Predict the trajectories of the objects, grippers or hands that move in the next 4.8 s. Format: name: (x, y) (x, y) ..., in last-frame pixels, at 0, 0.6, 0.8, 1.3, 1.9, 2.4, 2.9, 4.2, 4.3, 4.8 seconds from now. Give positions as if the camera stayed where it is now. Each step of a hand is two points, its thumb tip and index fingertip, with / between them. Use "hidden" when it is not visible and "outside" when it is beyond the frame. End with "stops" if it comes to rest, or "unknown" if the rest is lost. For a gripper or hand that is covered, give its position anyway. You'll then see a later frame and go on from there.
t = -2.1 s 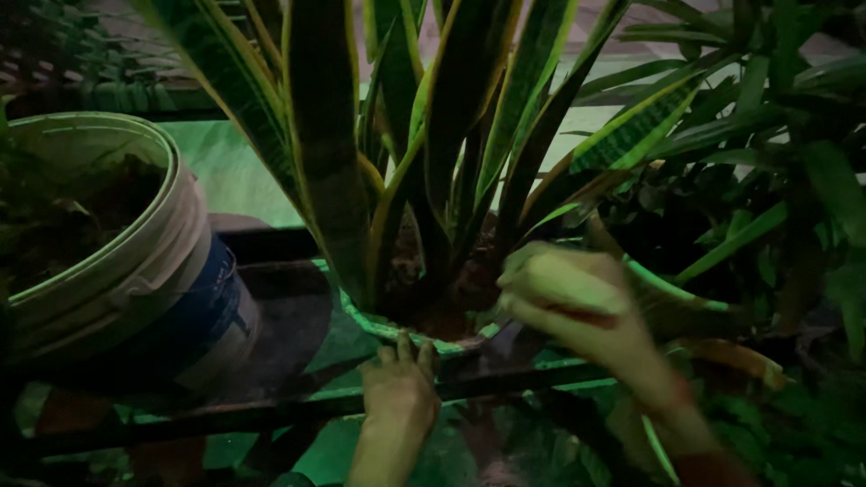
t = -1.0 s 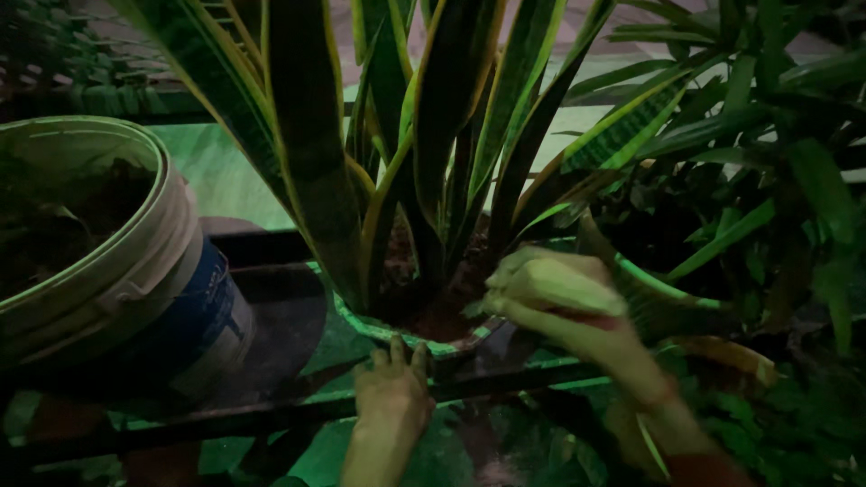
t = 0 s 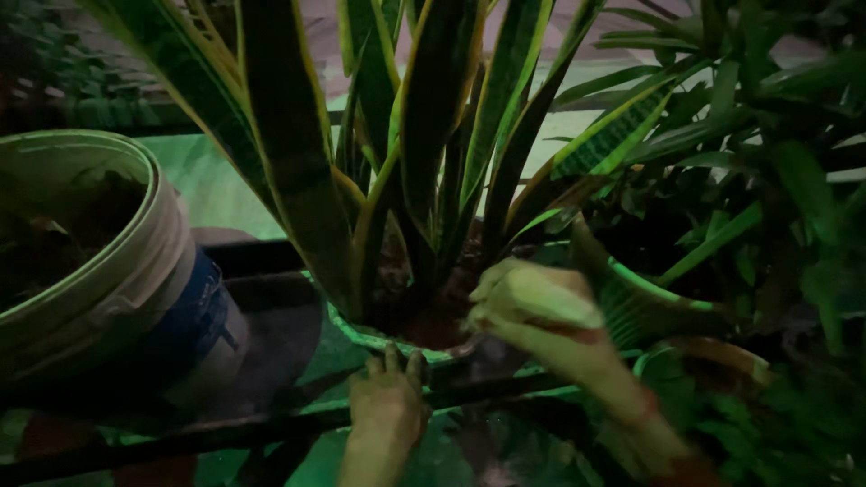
wooden-handled garden trowel: (520, 295) (504, 301) (522, 301) (500, 297) (521, 287) (506, 290) (502, 285) (471, 250) (486, 242) (472, 259)
right hand: (491, 323)/(486, 292) (472, 329)/(469, 296) (485, 330)/(483, 306) (466, 324)/(470, 285) (496, 306)/(502, 279) (483, 303)/(490, 285) (475, 304)/(486, 297) (440, 230)/(476, 231) (458, 229)/(478, 215) (450, 262)/(463, 237)

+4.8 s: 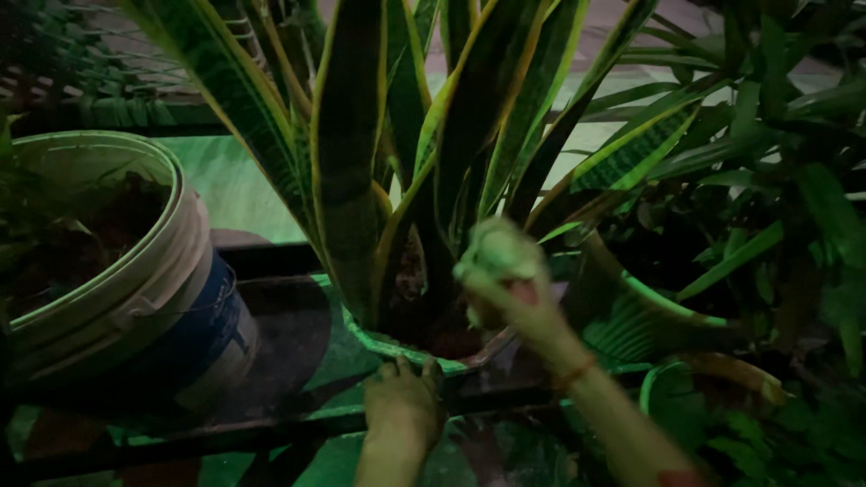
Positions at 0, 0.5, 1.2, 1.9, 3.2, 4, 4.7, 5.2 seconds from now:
wooden-handled garden trowel: (487, 268) (522, 287) (507, 294) (529, 291) (526, 288) (535, 282) (531, 287) (560, 277)
right hand: (465, 271)/(478, 246) (487, 294)/(502, 273) (473, 314)/(487, 292) (497, 305)/(513, 282) (484, 312)/(498, 292) (503, 300)/(519, 280) (497, 299)/(514, 278) (526, 289)/(544, 263)

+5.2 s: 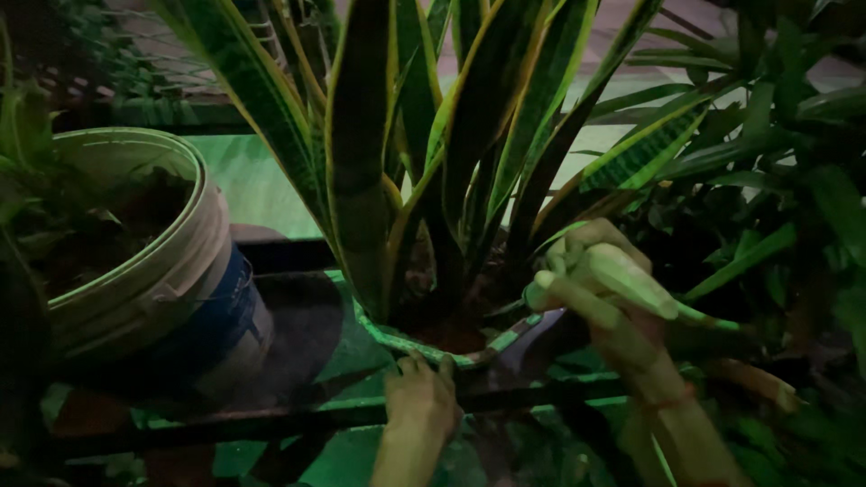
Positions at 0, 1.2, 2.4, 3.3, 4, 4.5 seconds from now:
wooden-handled garden trowel: (576, 277) (578, 272) (546, 283) (530, 282) (530, 285) (551, 281)
left hand: (445, 394)/(445, 356) (453, 418)/(443, 366) (439, 396)/(441, 362) (442, 394)/(447, 361) (443, 387)/(443, 365) (441, 394)/(443, 367)
right hand: (542, 288)/(560, 263) (544, 287)/(564, 265) (528, 291)/(543, 263) (508, 293)/(524, 257) (499, 297)/(516, 272) (520, 294)/(533, 270)

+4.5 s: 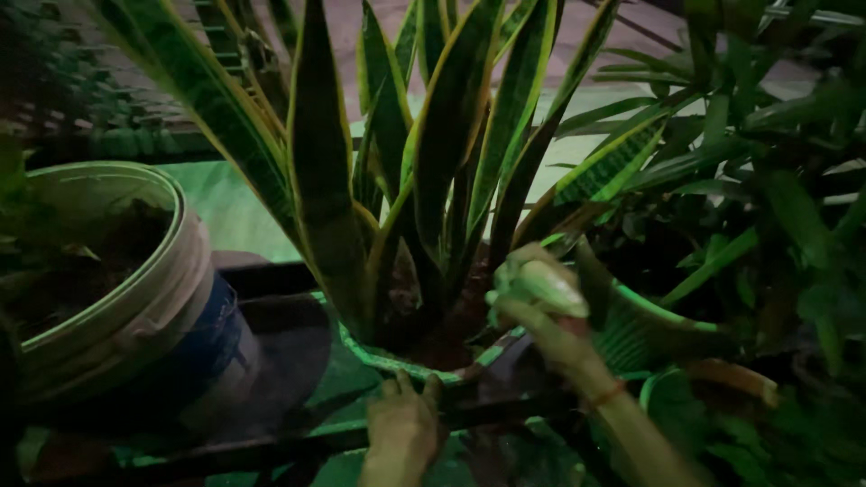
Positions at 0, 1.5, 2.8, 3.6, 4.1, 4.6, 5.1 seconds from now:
wooden-handled garden trowel: (525, 288) (504, 305) (548, 283) (553, 313) (571, 302) (541, 308) (542, 301)
left hand: (427, 406)/(428, 378) (429, 411)/(429, 372) (425, 412)/(426, 374) (438, 432)/(425, 372) (438, 432)/(423, 374) (439, 432)/(422, 375) (432, 423)/(422, 372)
right hand: (496, 303)/(507, 279) (473, 324)/(487, 306) (507, 304)/(525, 282) (523, 321)/(541, 289) (543, 307)/(568, 283) (504, 322)/(519, 291) (499, 326)/(511, 294)

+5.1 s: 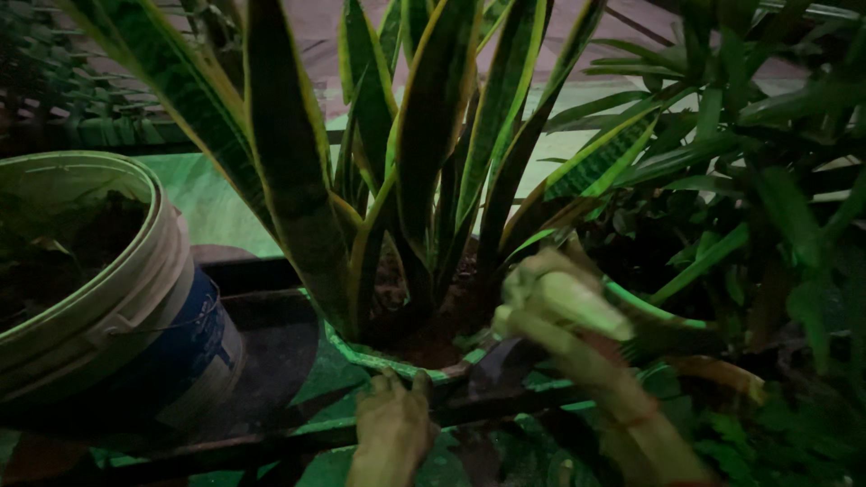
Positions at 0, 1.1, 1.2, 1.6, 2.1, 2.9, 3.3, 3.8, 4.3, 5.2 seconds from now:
wooden-handled garden trowel: (541, 300) (503, 316) (518, 312) (512, 314) (515, 302) (518, 302) (503, 304) (480, 320) (505, 306) (513, 299)
left hand: (428, 422)/(418, 370) (421, 403)/(423, 370) (419, 407)/(420, 375) (416, 399)/(419, 370) (414, 397)/(419, 367) (424, 417)/(417, 372) (413, 398)/(418, 372) (422, 399)/(417, 370) (420, 416)/(417, 379) (421, 406)/(419, 377)
right hand: (498, 325)/(510, 292) (460, 333)/(478, 312) (475, 330)/(495, 308) (465, 341)/(487, 317) (480, 321)/(496, 297) (482, 329)/(497, 305) (467, 337)/(488, 308) (443, 350)/(461, 323) (464, 334)/(481, 311) (491, 284)/(519, 267)

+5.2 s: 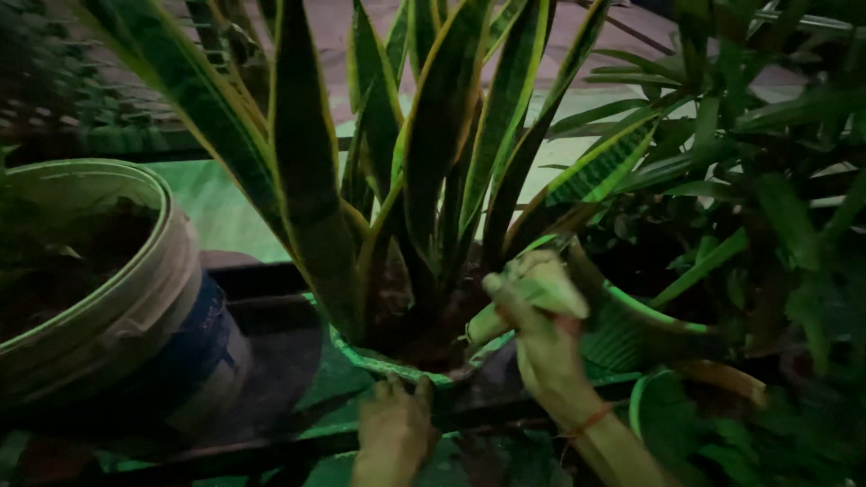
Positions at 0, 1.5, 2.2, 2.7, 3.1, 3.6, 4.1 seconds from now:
wooden-handled garden trowel: (514, 303) (520, 306) (522, 310) (619, 282) (572, 291) (583, 288) (543, 306)
left hand: (422, 409)/(421, 381) (432, 411)/(426, 371) (435, 403)/(410, 378) (435, 377)/(405, 389) (430, 367)/(406, 407) (453, 402)/(423, 398) (438, 425)/(411, 376)
right hand: (493, 288)/(521, 271) (482, 310)/(507, 281) (497, 324)/(513, 298) (580, 290)/(614, 258) (541, 309)/(562, 279) (548, 304)/(567, 275) (533, 316)/(547, 287)

